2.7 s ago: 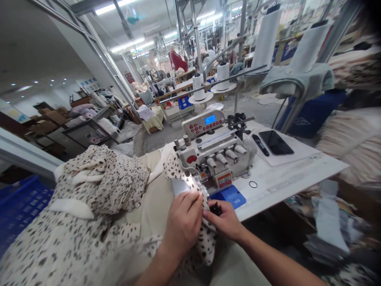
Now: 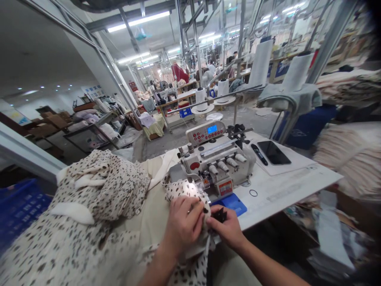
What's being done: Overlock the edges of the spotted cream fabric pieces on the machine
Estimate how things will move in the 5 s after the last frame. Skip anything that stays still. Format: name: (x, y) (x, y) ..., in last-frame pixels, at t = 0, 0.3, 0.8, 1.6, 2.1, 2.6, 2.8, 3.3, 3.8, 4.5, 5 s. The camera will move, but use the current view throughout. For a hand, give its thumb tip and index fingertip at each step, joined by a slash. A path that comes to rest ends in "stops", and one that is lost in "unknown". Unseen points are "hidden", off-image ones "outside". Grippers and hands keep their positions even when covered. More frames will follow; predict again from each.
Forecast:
spotted cream fabric strip: (199, 203) (201, 208) (204, 213) (201, 214) (194, 196) (189, 191) (187, 187) (188, 189) (188, 191) (202, 213) (199, 214)
left hand: (200, 216)/(206, 207) (192, 268)/(190, 255) outside (217, 264)/(208, 250) (200, 214)/(206, 207) (201, 211)/(206, 205) (199, 208)/(204, 202) (199, 207)/(203, 205) (197, 210)/(201, 205) (209, 235)/(199, 226) (193, 223)/(184, 217)
right hand: (206, 219)/(207, 216) (207, 223)/(212, 224) (214, 223)/(211, 213) (208, 226)/(205, 222) (206, 222)/(205, 221) (203, 218)/(201, 217) (203, 221)/(202, 219) (207, 218)/(206, 218) (210, 214)/(207, 215) (209, 225)/(208, 224) (208, 214)/(204, 219)

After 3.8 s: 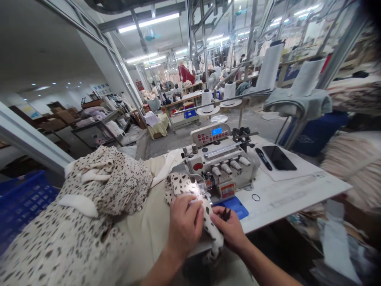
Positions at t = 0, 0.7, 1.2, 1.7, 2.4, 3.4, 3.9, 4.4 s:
spotted cream fabric strip: (190, 191) (204, 214) (200, 215) (192, 195) (194, 194) (194, 192) (192, 188) (176, 176)
left hand: (199, 211)/(202, 206) (209, 236)/(200, 227) (194, 223)/(185, 217) (208, 222)/(213, 212) (209, 220)/(214, 210) (208, 219)/(214, 209) (203, 213)/(209, 203) (191, 198)/(191, 189)
right hand: (211, 216)/(209, 216) (209, 226)/(208, 225) (209, 215)/(205, 220) (210, 213)/(206, 217) (212, 212)/(207, 216) (211, 211)/(209, 217) (210, 208)/(207, 219) (226, 211)/(223, 213)

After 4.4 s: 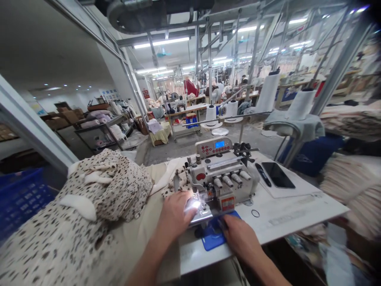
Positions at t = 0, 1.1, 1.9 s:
spotted cream fabric strip: (179, 184) (181, 213) (176, 249)
left hand: (192, 208)/(193, 199) (216, 279)/(207, 267) outside
right hand: (225, 225)/(222, 227) (225, 244)/(209, 238) (226, 230)/(225, 229)

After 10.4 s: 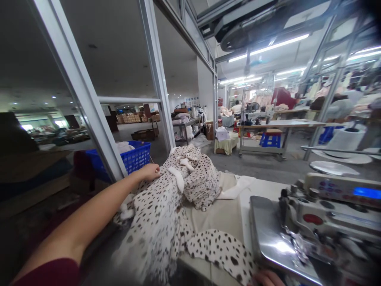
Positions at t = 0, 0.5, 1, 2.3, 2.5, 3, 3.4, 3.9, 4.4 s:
spotted cream fabric strip: hidden hidden (226, 251) (236, 261) (237, 256) hidden hidden hidden hidden
spotted cream fabric strip: hidden (176, 156) (208, 184) (193, 222) (216, 222) (203, 227) (204, 228) (206, 229) (215, 241)
left hand: (163, 171)/(161, 170) (172, 148)/(174, 145) (201, 157)/(202, 154) (220, 223)/(221, 218) (248, 219)/(245, 214) (282, 277)/(267, 269) (278, 266)/(270, 263) (283, 269)/(274, 265) (288, 270)/(280, 257)

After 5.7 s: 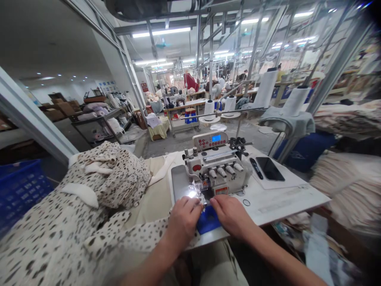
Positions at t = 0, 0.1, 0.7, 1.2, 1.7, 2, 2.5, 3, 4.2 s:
spotted cream fabric strip: (149, 234) (148, 235) (150, 235) (150, 235) (151, 234) (153, 234) (153, 231) (187, 221) (191, 225)
black thread snips: hidden hidden hidden hidden hidden hidden hidden (210, 210) (207, 226)
left hand: (201, 210)/(204, 207) (201, 211)/(204, 207) (199, 213)/(203, 205) (199, 213)/(202, 204) (199, 215)/(203, 204) (199, 214)/(202, 199) (198, 213)/(200, 201) (197, 201)/(191, 190) (180, 211)/(187, 208)
right hand: (212, 198)/(214, 211) (211, 199)/(214, 208) (210, 199)/(214, 208) (211, 198)/(214, 206) (210, 199)/(213, 207) (208, 197)/(210, 203) (217, 204)/(212, 210) (215, 211)/(210, 214) (201, 225)/(198, 223)

